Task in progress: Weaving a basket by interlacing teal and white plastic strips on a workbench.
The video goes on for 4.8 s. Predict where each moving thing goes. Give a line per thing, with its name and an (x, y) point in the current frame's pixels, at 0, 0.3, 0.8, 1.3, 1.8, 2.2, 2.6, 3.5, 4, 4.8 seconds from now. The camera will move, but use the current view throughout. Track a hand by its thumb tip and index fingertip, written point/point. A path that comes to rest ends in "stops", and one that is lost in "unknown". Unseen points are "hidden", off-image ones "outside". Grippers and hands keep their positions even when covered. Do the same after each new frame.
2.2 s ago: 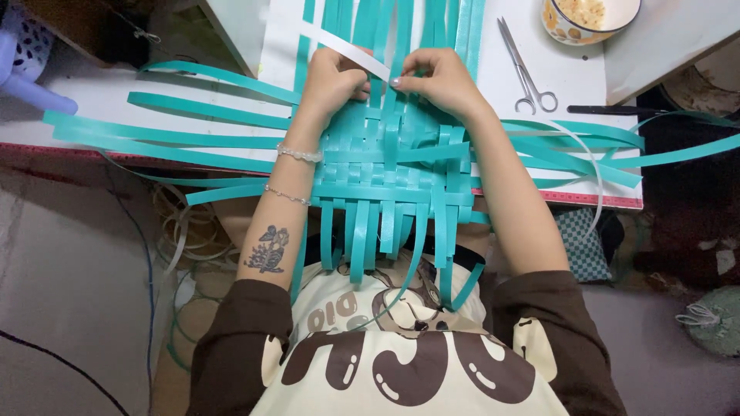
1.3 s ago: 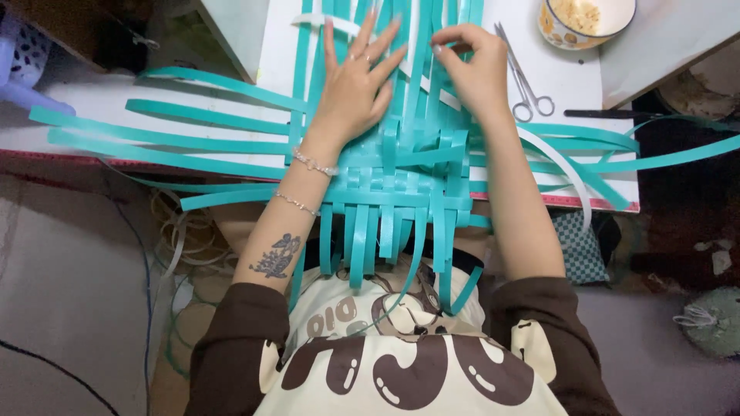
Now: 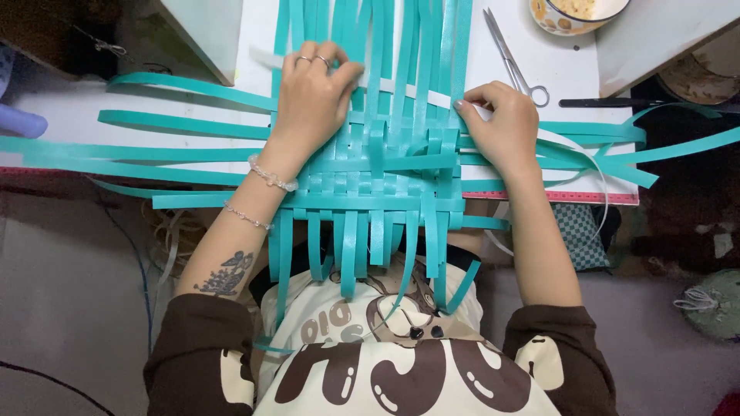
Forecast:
white plastic strip: (442, 101) (445, 83) (439, 84) (441, 69) (443, 68) (466, 57) (456, 66) (444, 74) (442, 73) (422, 70)
left hand: (353, 73)/(357, 72) (419, 86)/(429, 75) (432, 89)/(423, 59) (420, 78)/(417, 77) (436, 79)/(423, 85) (437, 82)/(429, 86) (440, 85)/(441, 89) (417, 46)/(428, 10) (417, 49)/outside (416, 45)/(428, 62)
right hand: (460, 102)/(462, 105) (471, 100)/(465, 91) (447, 86)/(459, 96) (450, 81)/(459, 75) (448, 77)/(476, 97) (466, 67)/(487, 88) (451, 75)/(475, 92) (447, 82)/(441, 81) (442, 85)/(443, 84) (430, 82)/(440, 80)

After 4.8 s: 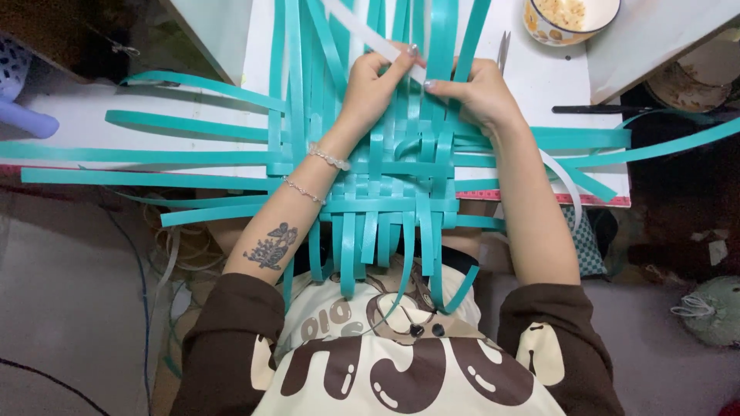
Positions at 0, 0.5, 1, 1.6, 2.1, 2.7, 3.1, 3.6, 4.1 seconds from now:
white plastic strip: (417, 74) (418, 76) (414, 70) (416, 68) (420, 67) (423, 62) (426, 68) (415, 59) (406, 57)
left hand: (412, 50)/(424, 67) (413, 60)/(416, 56) (407, 51)/(377, 27) (400, 74)/(387, 30) (416, 78)/(385, 53) (406, 52)/(392, 69) (415, 61)/(412, 63) (417, 63)/(403, 66) (400, 41)/(401, 44)
right hand: (426, 86)/(435, 84) (425, 81)/(425, 73) (423, 73)/(427, 70) (427, 69)/(427, 71) (429, 70)/(429, 60) (430, 66)/(432, 64) (429, 67)/(431, 60) (422, 75)/(429, 59) (417, 76)/(422, 59)

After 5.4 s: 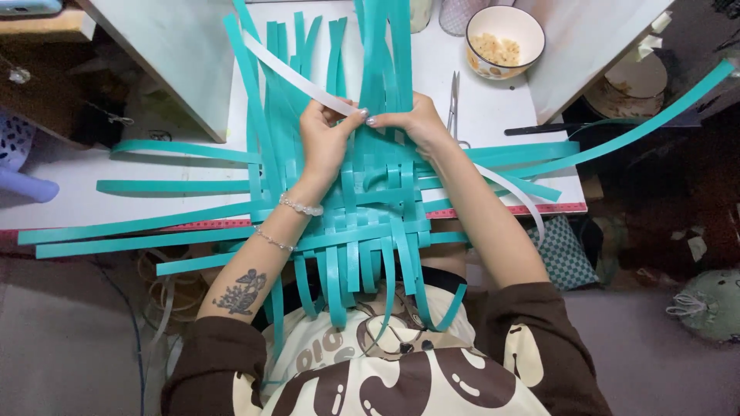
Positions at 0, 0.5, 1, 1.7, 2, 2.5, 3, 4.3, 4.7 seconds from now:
left hand: (365, 112)/(350, 102) (371, 105)/(358, 98) (355, 104)/(349, 81) (352, 120)/(328, 95) (350, 116)/(321, 121) (350, 108)/(350, 106) (348, 118)/(342, 102) (353, 108)/(342, 105) (329, 92)/(337, 108)

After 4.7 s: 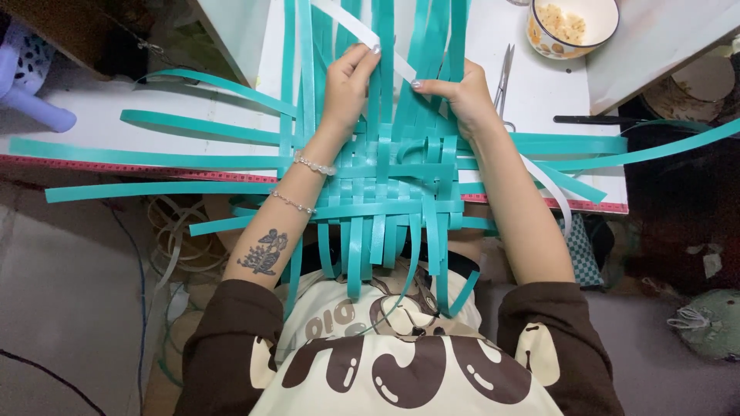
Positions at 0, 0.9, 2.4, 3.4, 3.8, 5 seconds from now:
white plastic strip: (406, 70) (399, 99) (357, 114) (354, 81) (359, 103) (341, 99)
left hand: (377, 50)/(382, 69) (354, 68)/(347, 76) (345, 110)/(331, 115) (355, 124)/(355, 115) (345, 101)/(339, 79) (335, 120)/(329, 106)
right hand: (412, 84)/(424, 65) (429, 100)/(456, 58) (365, 85)/(362, 80) (361, 91)/(359, 90) (361, 110)/(355, 100) (353, 100)/(363, 110)

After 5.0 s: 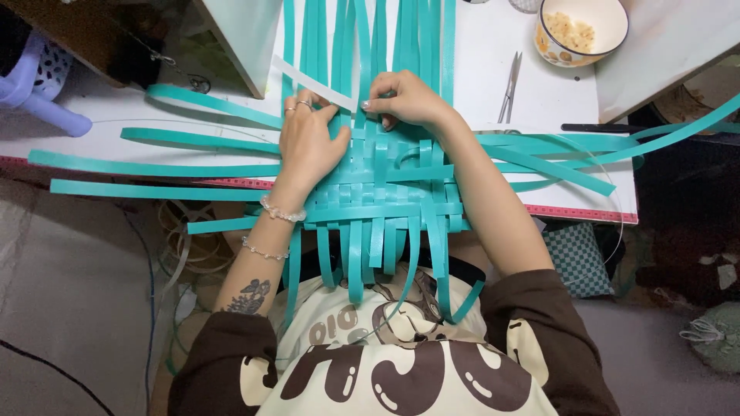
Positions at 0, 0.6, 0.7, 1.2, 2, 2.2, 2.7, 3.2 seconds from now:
left hand: (344, 125)/(338, 111) (350, 103)/(346, 103) (349, 106)/(346, 111) (342, 110)/(345, 119) (347, 108)/(356, 92) (362, 116)/(355, 80) (361, 112)/(359, 108) (364, 118)/(361, 110)
right hand: (362, 106)/(372, 116) (357, 105)/(364, 105) (363, 102)/(372, 102) stops

